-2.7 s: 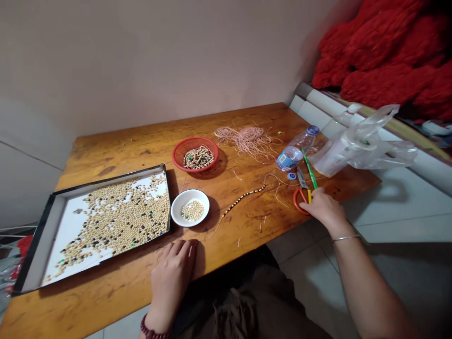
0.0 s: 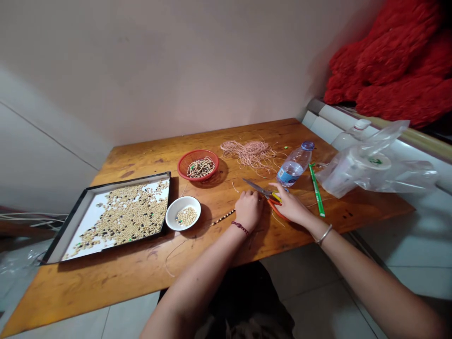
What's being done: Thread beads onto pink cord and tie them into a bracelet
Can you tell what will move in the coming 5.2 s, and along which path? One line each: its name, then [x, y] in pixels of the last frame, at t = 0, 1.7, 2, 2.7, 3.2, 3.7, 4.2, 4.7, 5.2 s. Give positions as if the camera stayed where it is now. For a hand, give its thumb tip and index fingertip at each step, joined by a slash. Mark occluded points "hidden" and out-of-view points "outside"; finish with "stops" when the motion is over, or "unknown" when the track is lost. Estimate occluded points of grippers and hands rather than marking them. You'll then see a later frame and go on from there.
scissors with red and yellow handles: hidden [274, 199] [297, 205] [305, 219] [312, 230] [294, 217] [287, 216] stops
beaded pink cord: [232, 212] [219, 222] [224, 216] [228, 211] stops
left hand: [263, 199]/[259, 201] [251, 210]/[246, 212] [256, 207]/[250, 209] [252, 205]/[251, 208] [255, 204]/[253, 205] [257, 204]/[255, 206] [261, 207]/[256, 206] [262, 204]/[260, 206] [263, 205]/[262, 207]

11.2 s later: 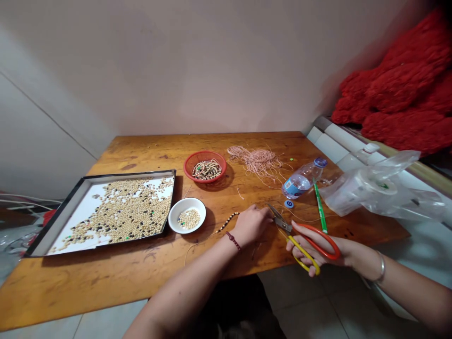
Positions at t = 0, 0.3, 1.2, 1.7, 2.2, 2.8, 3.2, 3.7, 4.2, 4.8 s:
right hand: [292, 223]/[291, 250] [292, 224]/[290, 250] [292, 225]/[289, 252] [293, 227]/[289, 251] [293, 228]/[290, 252] [290, 226]/[297, 255] stops

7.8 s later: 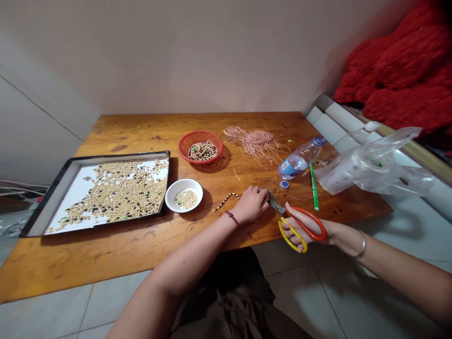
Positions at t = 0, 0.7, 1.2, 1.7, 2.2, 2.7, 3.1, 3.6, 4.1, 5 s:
scissors with red and yellow handles: [288, 214] [289, 214] [288, 214] [289, 211] [271, 180] [265, 177] stops
beaded pink cord: [232, 194] [232, 195] [232, 194] [232, 195] [229, 195] [229, 196] [225, 204] [234, 198] [237, 200] [236, 206]
left hand: [269, 201]/[266, 200] [269, 200]/[267, 200] [269, 201]/[266, 201] [268, 200]/[267, 200] [260, 188]/[259, 189] [260, 185]/[260, 186] [263, 190]/[259, 182] [190, 236]/[188, 236] [189, 229]/[188, 229] [189, 229]/[189, 228]
right hand: [284, 205]/[289, 230] [286, 204]/[289, 230] [285, 204]/[290, 230] [287, 203]/[287, 227] [266, 185]/[275, 186] [262, 183]/[260, 183] [263, 184]/[262, 184] [265, 185]/[266, 187] [273, 184]/[272, 185] [286, 181]/[285, 184]

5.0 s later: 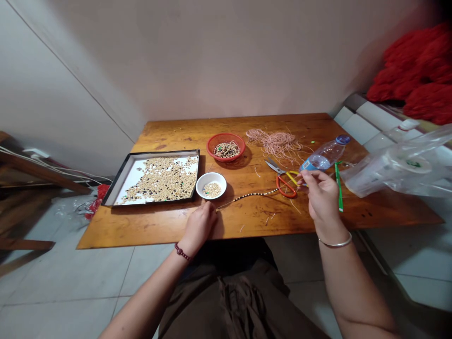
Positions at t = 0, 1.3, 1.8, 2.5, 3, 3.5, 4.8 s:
beaded pink cord: [256, 194] [238, 191] [236, 190] [235, 192] [238, 192] [238, 189] [238, 188]
left hand: [213, 212]/[213, 211] [229, 177]/[233, 172] [226, 172]/[228, 166] [229, 173]/[226, 162] [227, 172]/[226, 173] [221, 169]/[223, 171] [233, 176]/[233, 171]
right hand: [303, 172]/[303, 176] [232, 173]/[234, 174] [235, 169]/[233, 172] [230, 176]/[229, 180] [235, 168]/[233, 171] stops

